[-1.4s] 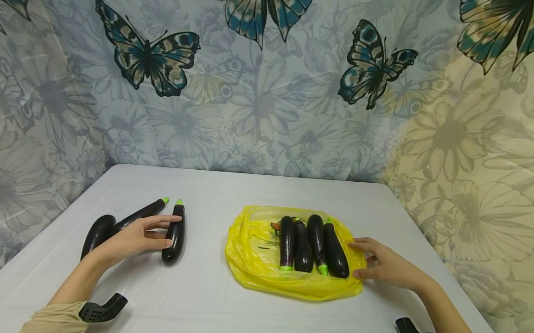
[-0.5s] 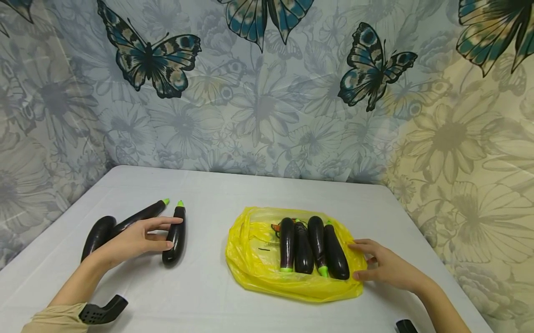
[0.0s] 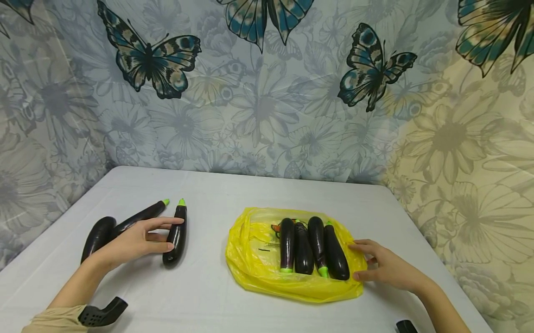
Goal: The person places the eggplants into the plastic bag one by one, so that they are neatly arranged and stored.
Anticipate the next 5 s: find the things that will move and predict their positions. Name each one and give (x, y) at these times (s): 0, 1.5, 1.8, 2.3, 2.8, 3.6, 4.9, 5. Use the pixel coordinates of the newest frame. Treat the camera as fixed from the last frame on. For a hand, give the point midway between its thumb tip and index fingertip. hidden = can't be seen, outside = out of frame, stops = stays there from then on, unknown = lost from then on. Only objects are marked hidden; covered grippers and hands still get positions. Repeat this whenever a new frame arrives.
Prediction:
dark purple eggplant: (176, 237) (180, 237) (182, 237) (184, 238) (202, 240) (253, 242) (271, 243) (272, 243)
left hand: (184, 235) (189, 235) (190, 236) (192, 238) (208, 238) (261, 240) (282, 242) (282, 242)

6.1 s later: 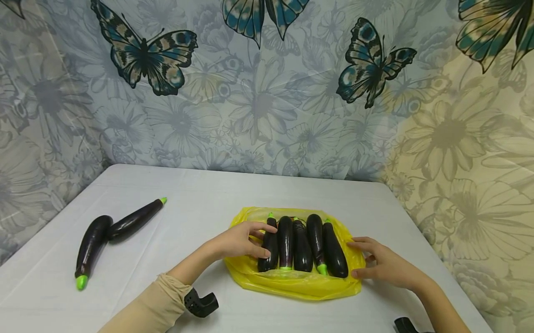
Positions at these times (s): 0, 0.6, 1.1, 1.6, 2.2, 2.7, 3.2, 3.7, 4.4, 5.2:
left hand: (281, 244) (280, 244) (281, 244) (280, 244) (279, 243) (276, 236) (274, 235) (273, 234) (272, 232) (227, 223)

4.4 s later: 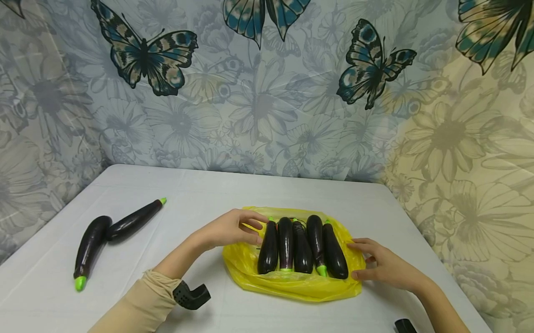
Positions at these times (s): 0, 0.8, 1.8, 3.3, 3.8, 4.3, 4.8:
left hand: (272, 233) (227, 223) (89, 219) (101, 230) (97, 229) (92, 219) (105, 221)

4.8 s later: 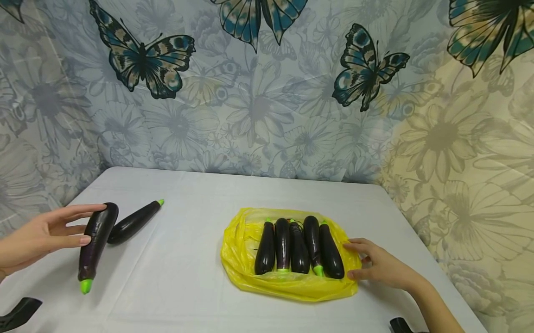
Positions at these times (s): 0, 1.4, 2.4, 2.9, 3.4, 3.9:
dark purple eggplant: (96, 240) (169, 255) (216, 248) (240, 229) (253, 225) (254, 239)
left hand: (103, 222) (176, 236) (226, 230) (252, 216) (266, 212) (268, 223)

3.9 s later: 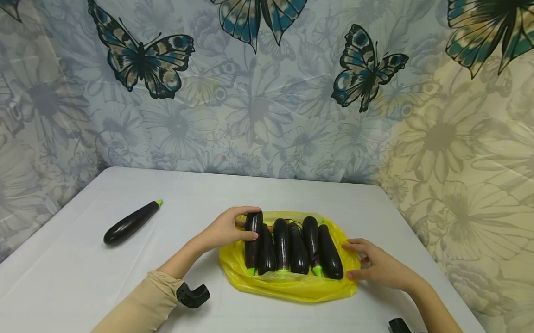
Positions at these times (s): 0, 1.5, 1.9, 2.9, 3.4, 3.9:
left hand: (267, 223) (263, 225) (263, 226) (261, 226) (261, 226) (247, 219)

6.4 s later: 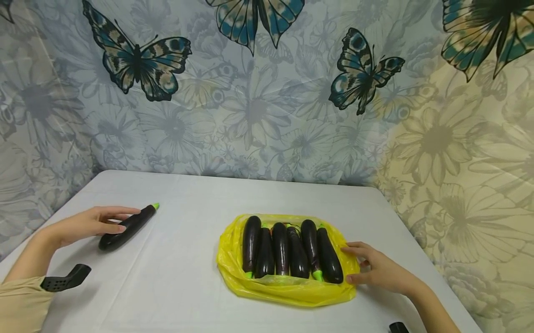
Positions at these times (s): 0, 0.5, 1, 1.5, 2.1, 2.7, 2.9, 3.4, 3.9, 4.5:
dark purple eggplant: (128, 228) (130, 227) (130, 227) (136, 221) (157, 200) (189, 218) (203, 228) (225, 245) (235, 245) (233, 247)
left hand: (137, 219) (140, 222) (143, 223) (146, 216) (164, 194) (195, 208) (209, 218) (236, 235) (246, 235) (244, 238)

